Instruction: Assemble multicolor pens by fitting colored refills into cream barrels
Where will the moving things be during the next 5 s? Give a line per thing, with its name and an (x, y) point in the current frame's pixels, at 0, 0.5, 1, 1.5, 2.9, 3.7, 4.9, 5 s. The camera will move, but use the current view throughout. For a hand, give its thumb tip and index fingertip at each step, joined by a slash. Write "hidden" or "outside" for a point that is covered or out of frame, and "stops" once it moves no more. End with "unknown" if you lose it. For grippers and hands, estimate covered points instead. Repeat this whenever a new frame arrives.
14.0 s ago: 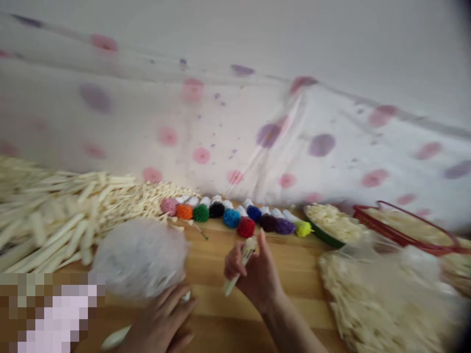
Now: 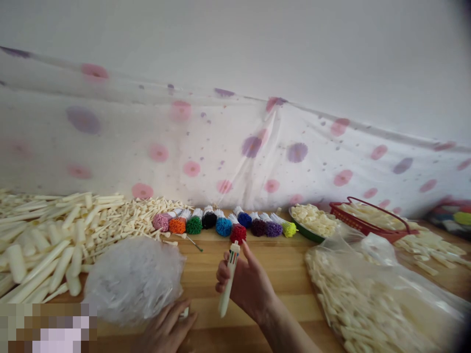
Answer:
assembled multicolor pen: (229, 279) (251, 264) (239, 269) (238, 254) (297, 271) (289, 269) stops
empty slotted cream pen barrel: (184, 312) (184, 312) (184, 312) (184, 312) (184, 312) (151, 307) (177, 323) (177, 325)
small clear plastic bag of springs: (134, 280) (131, 275) (115, 272) (119, 272) stops
left hand: (181, 337)/(197, 317) (151, 314)/(174, 291) (138, 299)/(158, 275) (158, 301)/(170, 285) (156, 318)/(161, 290) (154, 308)/(155, 311) (180, 330)/(186, 315) (181, 331)/(186, 318)
right hand: (242, 243)/(230, 261) (250, 240)/(249, 243) (235, 250)/(228, 246) (229, 256)/(232, 254) (289, 256)/(294, 255) (172, 309)/(167, 302) (206, 323)/(188, 306) (205, 326)/(188, 308)

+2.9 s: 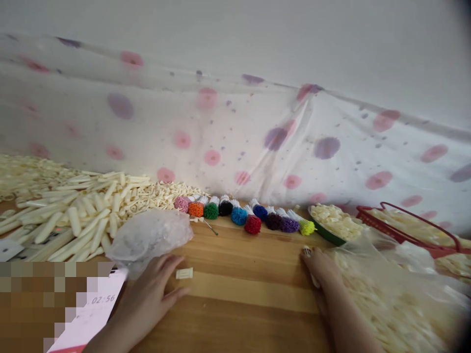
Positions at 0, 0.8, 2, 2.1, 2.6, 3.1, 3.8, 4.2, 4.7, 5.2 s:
empty slotted cream pen barrel: (180, 275) (176, 271) (198, 289) (198, 291) (200, 294) (204, 299) (205, 296) (205, 310) (205, 317) (208, 318)
left hand: (178, 281)/(182, 259) (177, 272)/(177, 275) (199, 293)/(204, 283) (199, 293)/(204, 285) (200, 296)/(205, 289) (203, 302)/(211, 292) (203, 300)/(212, 292) (207, 297)/(211, 325) (209, 301)/(211, 336) (213, 303)/(215, 337)
right hand: (303, 251)/(308, 252) (191, 277)/(187, 271) (221, 292)/(207, 276) (220, 294)/(206, 278) (216, 290)/(219, 299) (217, 288)/(218, 300) (217, 298)/(218, 297) (222, 299)/(219, 298) (220, 299)/(228, 311) (221, 292)/(234, 317)

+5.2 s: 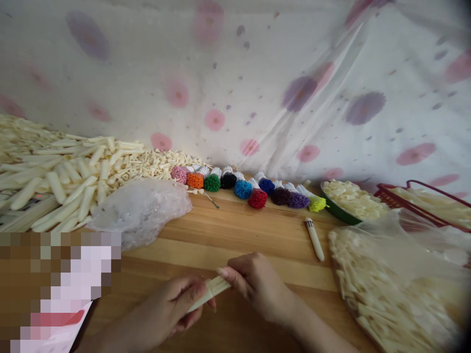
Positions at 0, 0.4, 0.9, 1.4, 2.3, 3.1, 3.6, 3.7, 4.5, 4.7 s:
left hand: (209, 281)/(210, 310) (206, 275)/(208, 308) (206, 275)/(212, 310) (210, 280)/(214, 315) (210, 280)/(213, 314) (210, 276)/(212, 313) (212, 276)/(214, 311) (212, 275)/(215, 311) (210, 274)/(213, 307) (211, 271)/(213, 304)
right hand: (218, 271)/(232, 293) (223, 284)/(220, 275) (222, 285)/(221, 277) (220, 273)/(231, 288) (224, 284)/(220, 276) (220, 286)/(216, 272) (219, 283)/(216, 275) (217, 275)/(227, 287) (223, 279)/(215, 268) (216, 265)/(227, 283)

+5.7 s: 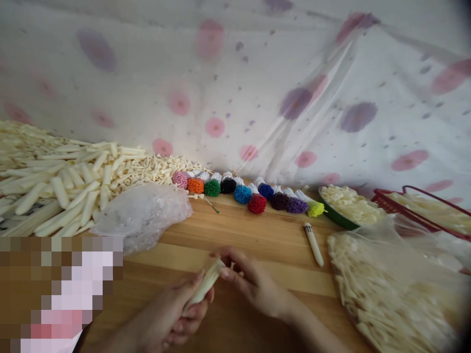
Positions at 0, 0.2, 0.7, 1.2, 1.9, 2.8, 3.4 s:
empty slotted cream pen barrel: (203, 288) (202, 295) (207, 294) (211, 296) (215, 302) (190, 296) (174, 278)
left hand: (210, 273)/(213, 301) (206, 287)/(205, 307) (216, 286)/(213, 305) (220, 284)/(216, 304) (220, 279)/(221, 315) (202, 251)/(210, 282) (180, 237)/(186, 260)
right hand: (221, 268)/(212, 261) (220, 272)/(217, 276) (215, 265)/(223, 279) (217, 263)/(228, 285) (219, 261)/(233, 284) (221, 241)/(225, 256) (214, 210)/(217, 207)

